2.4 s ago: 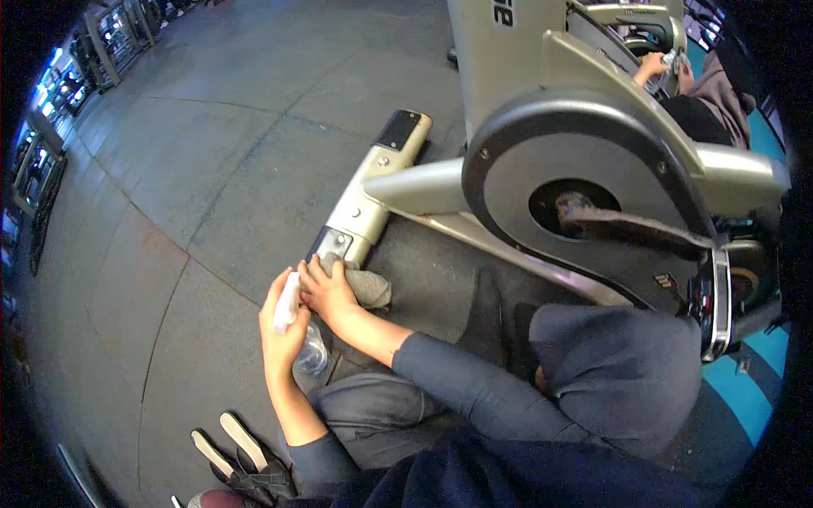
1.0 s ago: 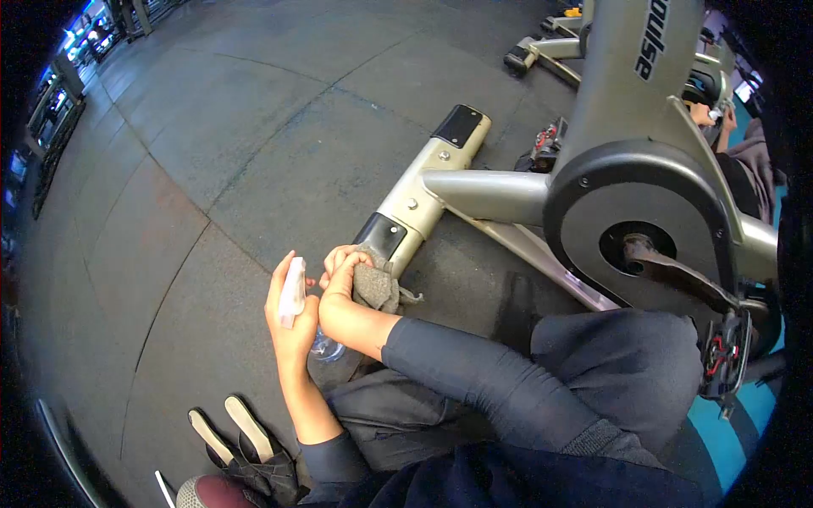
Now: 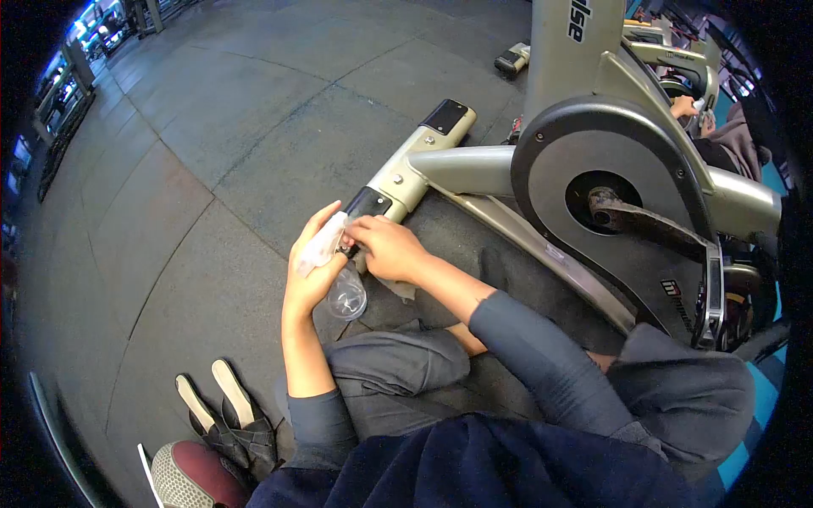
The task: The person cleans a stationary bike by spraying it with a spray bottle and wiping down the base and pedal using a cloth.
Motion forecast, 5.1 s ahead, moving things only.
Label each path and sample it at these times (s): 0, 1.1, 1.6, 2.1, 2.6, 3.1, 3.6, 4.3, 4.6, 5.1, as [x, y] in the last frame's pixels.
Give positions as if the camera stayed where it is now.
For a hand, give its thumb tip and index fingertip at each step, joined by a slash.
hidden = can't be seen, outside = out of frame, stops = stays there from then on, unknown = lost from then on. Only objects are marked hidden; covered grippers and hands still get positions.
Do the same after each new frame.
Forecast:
clear spray bottle with white trigger: [335, 267] [612, 380] [683, 376] [683, 364] [686, 369] [686, 372] [677, 377] [646, 380] [632, 381] [604, 380]
grey cleaning cloth: [395, 284] [759, 374] [728, 330] [729, 316] [728, 315] [729, 319] [714, 330] [689, 335] [674, 334] [652, 336]
black and red bike pedal: [709, 302] [709, 302] [707, 312] [701, 312] [702, 315] [701, 318] [689, 324] [661, 336] [645, 339] [620, 339]
left hand: [342, 256]/[339, 204] [610, 386]/[646, 319] [668, 387]/[717, 296] [664, 371]/[711, 292] [672, 376]/[718, 301] [672, 377]/[717, 306] [663, 380]/[708, 317] [629, 388]/[674, 326] [617, 390]/[653, 326] [593, 390]/[614, 324]
right hand: [364, 252]/[342, 235] [760, 380]/[757, 360] [718, 330]/[731, 284] [718, 320]/[721, 291] [711, 333]/[718, 300] [706, 335]/[715, 303] [691, 350]/[703, 313] [673, 352]/[676, 325] [660, 352]/[661, 326] [641, 350]/[636, 328]

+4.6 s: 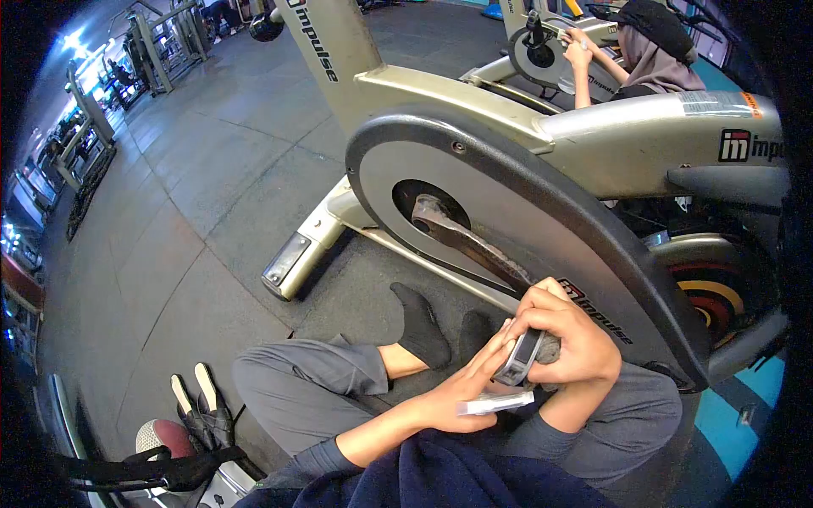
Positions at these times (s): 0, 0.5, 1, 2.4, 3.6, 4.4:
clear spray bottle with white trigger: [495, 405] [484, 402] [462, 406] [301, 343] [248, 293] [252, 290]
grey cleaning cloth: [547, 349] [524, 352] [532, 348] [367, 370] [329, 259] [342, 256]
black and red bike pedal: [518, 356] [502, 356] [494, 348] [501, 335] stops
left hand: [491, 415]/[513, 339] [478, 413]/[488, 338] [463, 414]/[468, 344] [309, 341]/[291, 278] [253, 298]/[254, 253] [258, 293]/[258, 251]
right hand: [526, 373]/[516, 339] [508, 369]/[494, 342] [513, 364]/[501, 319] [363, 421]/[330, 354] [343, 227]/[340, 227] [354, 235]/[350, 234]

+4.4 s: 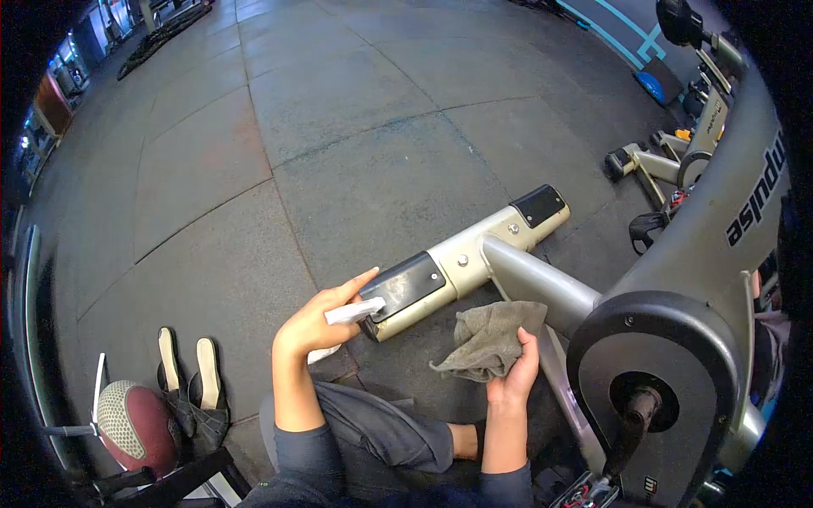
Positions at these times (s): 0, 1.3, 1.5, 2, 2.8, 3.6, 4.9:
clear spray bottle with white trigger: [343, 323] [326, 316] [329, 315] [318, 312] [322, 303] [327, 307] [333, 308]
grey cleaning cloth: [489, 339] [433, 266] [437, 264] [412, 281] [416, 269] [406, 273] [408, 278]
left hand: [350, 330]/[374, 269] [348, 325]/[354, 303] [349, 322]/[358, 301] [340, 317]/[348, 296] [346, 299]/[347, 281] [357, 304]/[358, 283] [362, 309]/[362, 288]
right hand: [522, 329]/[510, 315] [385, 304]/[373, 275] [378, 269]/[384, 258] [378, 321]/[375, 289] [365, 276]/[380, 275] [362, 264]/[372, 257] [391, 292]/[392, 260]

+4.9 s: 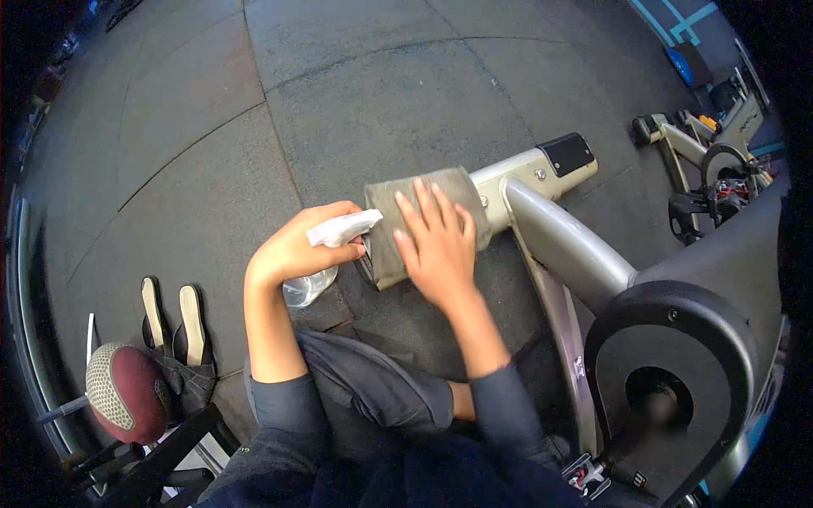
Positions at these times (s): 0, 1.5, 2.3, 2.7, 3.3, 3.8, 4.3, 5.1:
grey cleaning cloth: [419, 218] [416, 246] [424, 233] [443, 209] [440, 224] [440, 203] [431, 229] [411, 241]
right hand: [398, 233]/[402, 195] [400, 231]/[408, 197] [416, 245]/[436, 206] [417, 181]/[427, 185] [425, 212]/[442, 179] [412, 196]/[420, 191] [414, 232]/[432, 192] [387, 269]/[404, 228]

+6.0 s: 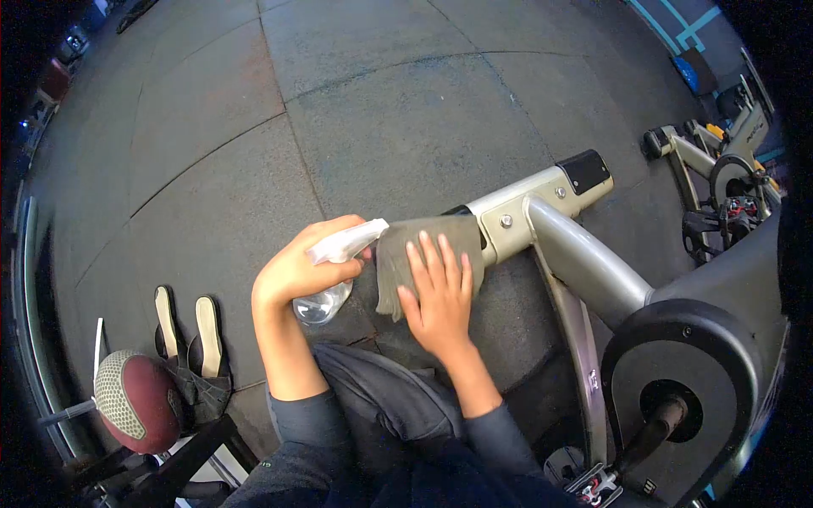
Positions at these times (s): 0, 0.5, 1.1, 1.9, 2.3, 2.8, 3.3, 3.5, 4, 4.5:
clear spray bottle with white trigger: [335, 267] [329, 275] [329, 275] [354, 281] [360, 283] [359, 283] [350, 282] stops
grey cleaning cloth: [423, 257] [429, 243] [418, 260] [548, 312] [547, 314] [470, 251] [480, 228] [459, 251] [456, 233] [429, 263]
left hand: [360, 268]/[368, 244] [347, 283]/[362, 258] [351, 285]/[367, 258] [367, 289]/[400, 234] [376, 294]/[411, 236] [374, 297]/[398, 258] [371, 297]/[386, 271] [369, 296]/[383, 274] [372, 292]/[383, 270] [369, 288]/[379, 266]
right hand: [402, 288]/[411, 245] [387, 230]/[404, 228] [390, 301]/[401, 260] [573, 318]/[573, 302] [571, 323]/[570, 302] [424, 267]/[440, 226] [419, 208]/[433, 189] [410, 263]/[445, 224] [399, 225]/[414, 225] [392, 302]/[402, 261]

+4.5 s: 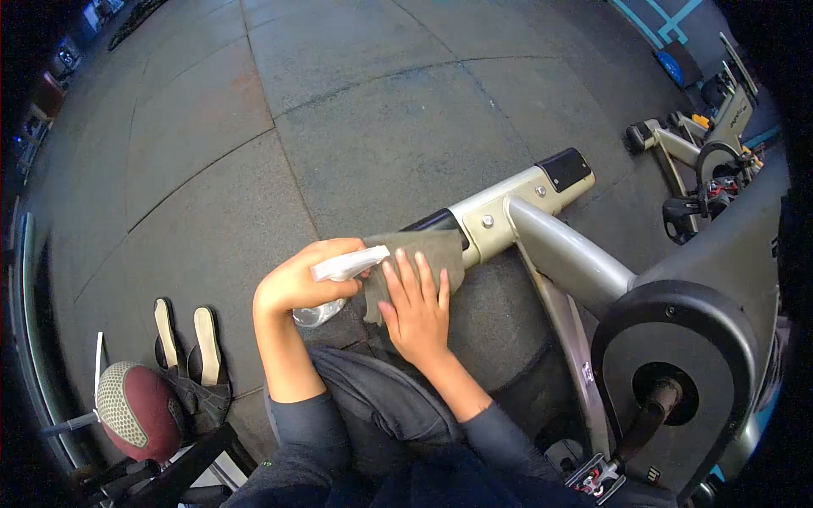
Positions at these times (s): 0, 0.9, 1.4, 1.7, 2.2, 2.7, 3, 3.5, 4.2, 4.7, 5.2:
grey cleaning cloth: [414, 264] [422, 245] [411, 264] [398, 259] [416, 264] [425, 230] [433, 237] [420, 255] [412, 258] [393, 277] [408, 269]
right hand: [381, 303]/[388, 264] [356, 271]/[365, 244] [369, 308]/[358, 277] [345, 272]/[350, 250] [404, 309]/[404, 268] [402, 210]/[418, 212] [402, 249]/[412, 217] [405, 268]/[408, 233] [392, 296]/[402, 256] [409, 259]/[405, 243] [423, 216]/[425, 211]

